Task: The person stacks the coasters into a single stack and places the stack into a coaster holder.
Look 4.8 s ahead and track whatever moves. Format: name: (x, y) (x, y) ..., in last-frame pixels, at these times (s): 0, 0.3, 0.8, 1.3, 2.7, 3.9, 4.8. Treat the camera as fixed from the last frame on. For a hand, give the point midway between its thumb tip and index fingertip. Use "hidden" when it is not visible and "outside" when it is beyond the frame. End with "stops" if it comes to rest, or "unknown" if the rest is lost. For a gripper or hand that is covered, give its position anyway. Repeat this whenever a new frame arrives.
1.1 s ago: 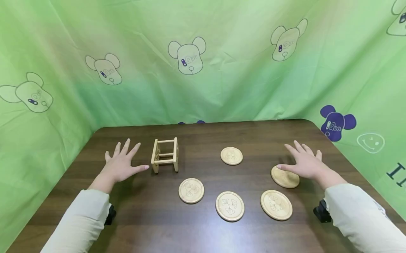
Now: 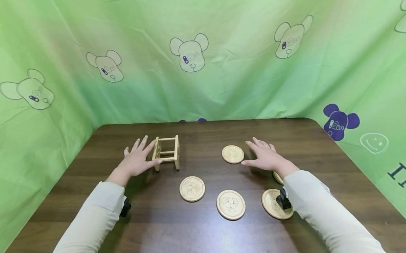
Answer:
round wooden coaster: (233, 154) (233, 154) (233, 154) (232, 153) (231, 156) (238, 168) (240, 170)
right hand: (255, 151) (251, 152) (242, 153) (239, 153) (238, 156) (245, 170) (247, 172)

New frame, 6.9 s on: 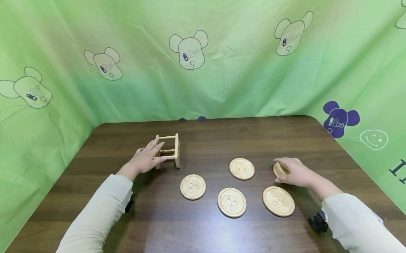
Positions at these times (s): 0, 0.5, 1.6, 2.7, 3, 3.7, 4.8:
round wooden coaster: (287, 172) (286, 172) (286, 172) (272, 169) (268, 168) (257, 167) (244, 166)
right hand: (285, 170) (289, 171) (289, 171) (276, 168) (271, 168) (262, 167) (250, 167)

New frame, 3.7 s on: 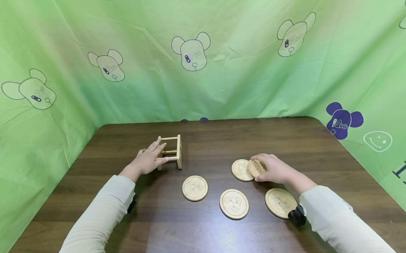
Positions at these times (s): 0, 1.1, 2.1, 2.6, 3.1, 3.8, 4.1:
round wooden coaster: (259, 169) (246, 168) stops
right hand: (264, 169) (252, 168) (249, 169) (250, 167) (255, 167) (264, 175) (268, 181)

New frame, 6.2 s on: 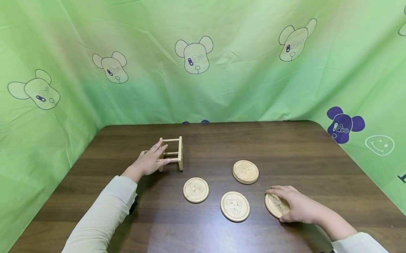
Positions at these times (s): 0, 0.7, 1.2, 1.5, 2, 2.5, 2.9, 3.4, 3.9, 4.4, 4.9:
round wooden coaster: (280, 205) (277, 200) (266, 189) (262, 182) (257, 174) (254, 171) (251, 169) (246, 168) stops
right hand: (284, 206) (281, 200) (271, 187) (266, 182) (261, 174) (259, 170) (256, 168) (251, 168) stops

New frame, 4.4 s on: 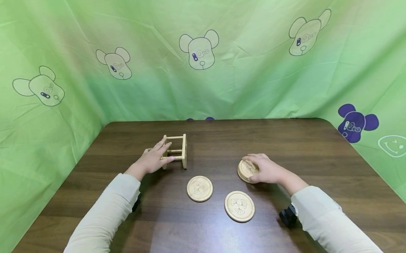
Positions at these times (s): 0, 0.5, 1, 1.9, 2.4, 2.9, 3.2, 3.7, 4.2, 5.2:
round wooden coaster: (240, 206) (240, 206) (240, 206) (240, 206) (240, 206) (240, 206) (240, 207) (240, 207) (239, 206) (247, 188)
right hand: (257, 169) (258, 169) (257, 174) (249, 191) (247, 203) (246, 210) (246, 210) (247, 210) (246, 208) (253, 190)

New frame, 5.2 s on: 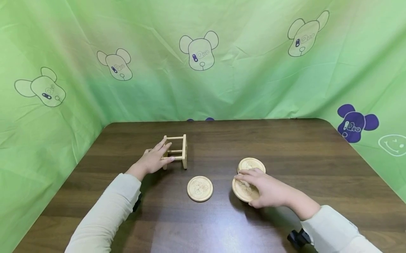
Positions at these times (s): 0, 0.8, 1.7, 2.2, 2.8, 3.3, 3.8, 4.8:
round wooden coaster: (247, 188) (253, 172) (254, 167) stops
right hand: (253, 189) (259, 174) (260, 167) (259, 168) (259, 168) (257, 166) (245, 170) (224, 180)

